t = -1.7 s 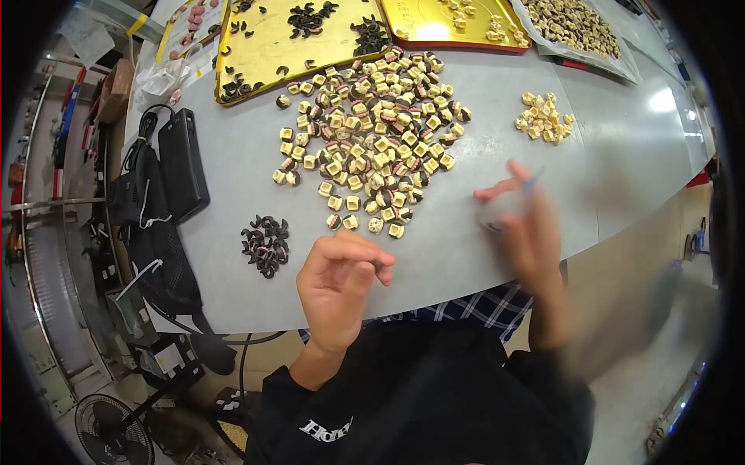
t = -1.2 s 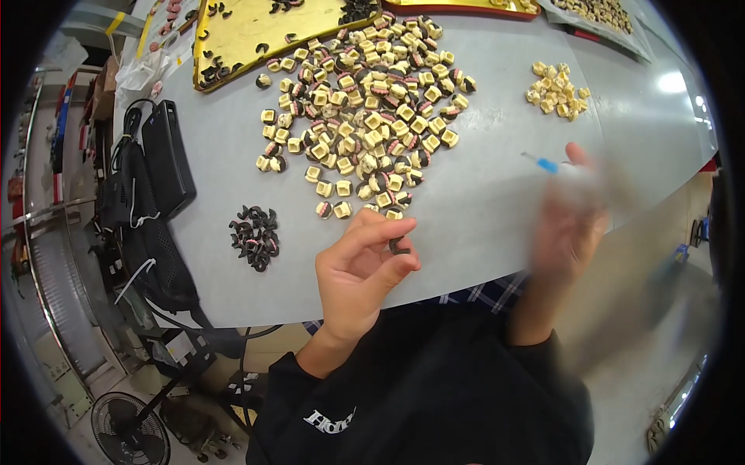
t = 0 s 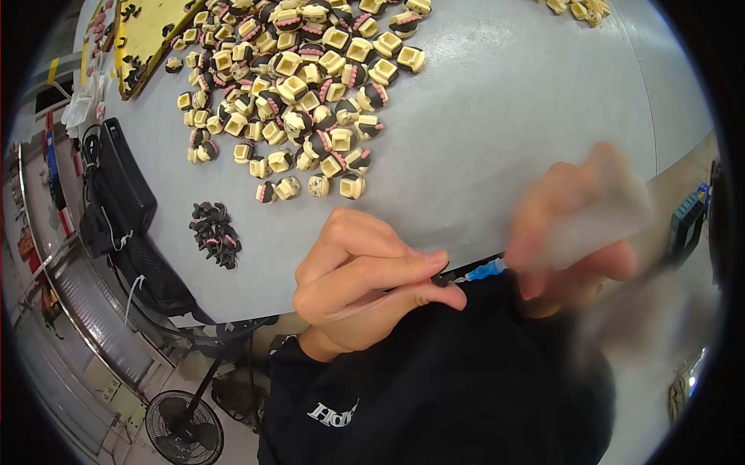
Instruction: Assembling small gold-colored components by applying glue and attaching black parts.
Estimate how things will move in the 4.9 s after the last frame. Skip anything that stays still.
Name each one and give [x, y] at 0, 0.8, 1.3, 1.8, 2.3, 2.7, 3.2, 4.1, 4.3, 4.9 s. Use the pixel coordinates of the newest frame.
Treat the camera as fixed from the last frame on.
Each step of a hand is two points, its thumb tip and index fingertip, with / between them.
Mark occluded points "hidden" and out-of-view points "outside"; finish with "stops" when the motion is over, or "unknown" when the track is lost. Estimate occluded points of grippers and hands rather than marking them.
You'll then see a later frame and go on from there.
glue bottle with blue needle tip: [588, 227] [598, 225] [611, 213] [587, 155] [552, 147] stops
black curved part: [443, 279] [442, 280] [437, 276] [417, 273] [418, 265] [414, 258] [441, 278] [452, 304] [460, 313] [443, 311]
small gold component: hidden hidden hidden hidden hidden [593, 28] [571, 264] [464, 307] [472, 317] [456, 312]
left hand: [458, 297]/[437, 255] [461, 300]/[437, 254] [458, 299]/[434, 253] [441, 295]/[412, 253] [442, 278]/[416, 254] [437, 271]/[412, 252] [452, 287]/[436, 262] [453, 314]/[452, 294] [455, 318]/[458, 295] [452, 316]/[446, 293]
right hand: [638, 264]/[558, 174] [668, 261]/[630, 180] [655, 250]/[623, 132] [565, 159]/[624, 125] [613, 89]/[632, 59] [596, 40]/[605, 26] [575, 263]/[583, 232] [470, 316]/[474, 279] [477, 327]/[478, 261] [469, 323]/[476, 236]

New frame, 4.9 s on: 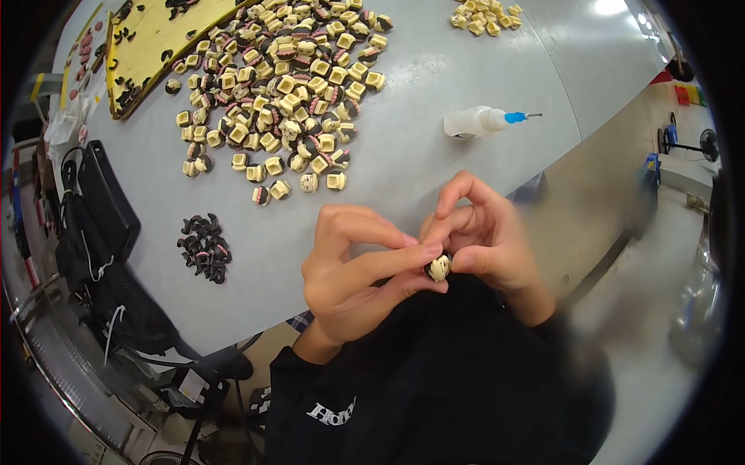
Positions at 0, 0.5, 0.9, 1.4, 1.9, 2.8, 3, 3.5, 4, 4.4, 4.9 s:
glue bottle with blue needle tip: [477, 121] [477, 121] [477, 121] [477, 121] [477, 121] [477, 121] [477, 121] [477, 121] [532, 156] [518, 146] [504, 152]
black curved part: [428, 270] [406, 247] [255, 144] hidden hidden hidden hidden hidden hidden hidden hidden
small gold component: [440, 267] [418, 244] [259, 137] hidden hidden hidden hidden hidden hidden hidden hidden
black curved part: hidden hidden hidden hidden hidden hidden hidden [191, 219] [239, 228] [381, 240] [396, 236]
left hand: [436, 280]/[428, 247] [430, 265]/[408, 224] [305, 165]/[257, 132] [191, 236]/[180, 223] [182, 233]/[178, 222] [189, 229]/[181, 217] [190, 229]/[175, 223] [195, 224]/[179, 220] [256, 234]/[225, 217] [393, 255]/[364, 228] [399, 240]/[388, 216]
right hand: [454, 264]/[440, 207] [454, 239]/[468, 203] [531, 156]/[557, 135] [479, 138]/[494, 111] [477, 139]/[492, 114] [476, 141]/[488, 115] [475, 141]/[487, 116] [477, 143]/[490, 115] [541, 154]/[537, 109] [561, 159]/[515, 115] [571, 162]/[502, 127]

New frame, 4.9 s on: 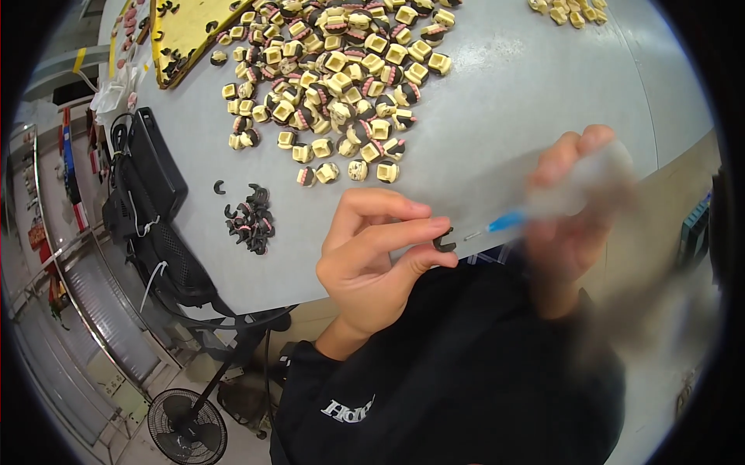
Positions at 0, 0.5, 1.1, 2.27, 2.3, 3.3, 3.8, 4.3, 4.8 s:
glue bottle with blue needle tip: [576, 188] [562, 196] [562, 196] [617, 158] [610, 152] [554, 136] stops
black curved part: [442, 242] [446, 246] [447, 247] [420, 238] [419, 238] [429, 237] [459, 253] [473, 254] [463, 272]
small gold component: hidden hidden hidden hidden hidden [613, 41] [512, 240] [486, 254] [473, 276]
left hand: [446, 244]/[437, 220] [455, 254]/[446, 226] [461, 264]/[444, 230] [442, 259]/[421, 218] [441, 259]/[419, 218] [440, 249]/[424, 226] [459, 265]/[446, 236] [469, 270]/[467, 247] [461, 281]/[456, 260]
right hand: [646, 207]/[579, 142] [599, 206]/[562, 150] [599, 206]/[562, 159] [605, 172]/[633, 124] [598, 161]/[632, 121] [622, 56]/[621, 41] [517, 249]/[520, 229] [495, 256]/[497, 230] [481, 284]/[476, 229]

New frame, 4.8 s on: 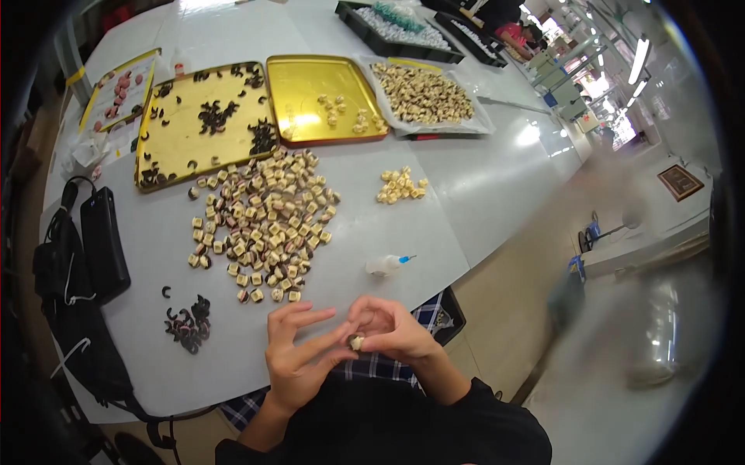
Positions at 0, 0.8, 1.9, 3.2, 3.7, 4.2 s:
black curved part: [350, 342] [350, 331] [329, 324] hidden hidden hidden
small gold component: [357, 343] [357, 327] [334, 320] hidden hidden hidden
left hand: [350, 352]/[346, 328] [351, 345]/[343, 322] [333, 336]/[323, 313] [197, 327]/[187, 320] [194, 320]/[186, 322] [188, 324]/[175, 311]
right hand: [363, 346]/[352, 318] [362, 334]/[350, 298] [341, 315]/[341, 302] [429, 273]/[435, 266] [419, 269]/[427, 258] [383, 274]/[407, 248]

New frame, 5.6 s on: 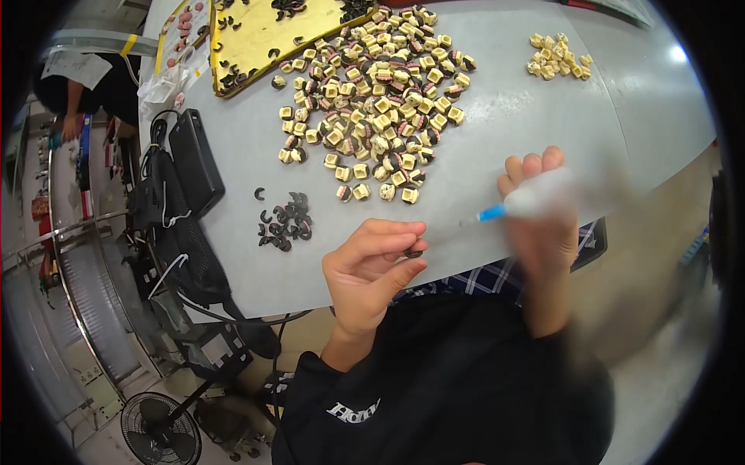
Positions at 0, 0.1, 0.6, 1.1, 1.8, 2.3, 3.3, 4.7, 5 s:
glue bottle with blue needle tip: [538, 195] [528, 192] [537, 200] [530, 207] [527, 210] [532, 208] [557, 201] [557, 143] [557, 143]
black curved part: [412, 252] [417, 257] [435, 263] [447, 265] [449, 266] [448, 265] [443, 259] [439, 257] [450, 267]
small gold component: hidden hidden hidden hidden hidden hidden hidden [617, 107] [595, 242]
left hand: [424, 271]/[404, 231] [427, 272]/[410, 235] [433, 267]/[431, 252] [445, 269]/[439, 254] [447, 266]/[438, 251] [449, 269]/[440, 249] [444, 269]/[428, 242] [438, 260]/[423, 235] [450, 271]/[442, 249]
right hand: [576, 196]/[541, 159] [574, 184]/[534, 155] [583, 176]/[534, 157] [575, 192]/[529, 172] [558, 200]/[522, 175] [560, 196]/[528, 170] [595, 191]/[561, 161] [613, 118]/[620, 104] [585, 250]/[600, 230]

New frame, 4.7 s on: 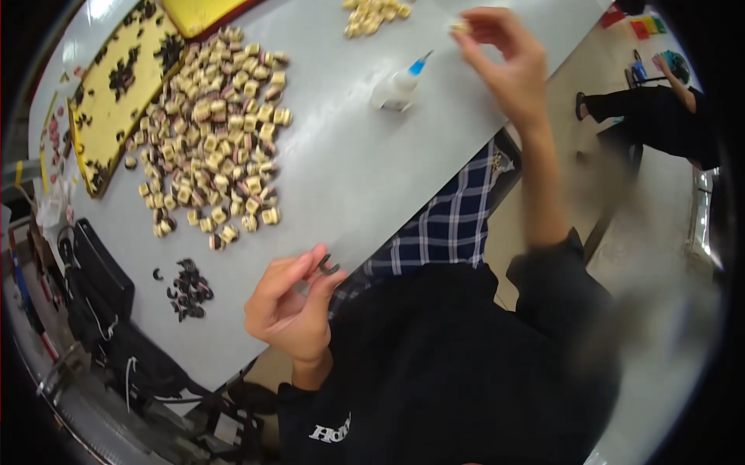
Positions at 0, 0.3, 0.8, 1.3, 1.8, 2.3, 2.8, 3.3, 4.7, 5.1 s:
black curved part: [327, 265] [339, 270] [359, 281] [369, 288] [360, 282] [342, 286] [344, 253] [351, 211] [303, 252] [293, 257]
small gold component: [459, 26] [486, 171] [372, 271] [379, 280] [367, 277] [350, 284] [355, 252] [362, 208] [312, 249] [304, 262]
left hand: [330, 267]/[298, 253] [346, 273]/[317, 259] [367, 283]/[336, 268] [374, 288]/[350, 272] [369, 284]/[344, 265] [356, 284]/[338, 273] [343, 282]/[323, 271] [329, 283]/[325, 267] [304, 265]/[281, 263] [300, 265]/[277, 271]
right hand: [459, 38]/[462, 21] [479, 183]/[484, 156] [382, 275]/[358, 225] [392, 290]/[351, 221] [379, 285]/[349, 225] [366, 287]/[347, 252] [368, 261]/[344, 235] [373, 214]/[347, 196] [320, 260]/[311, 227] [311, 279]/[286, 249]

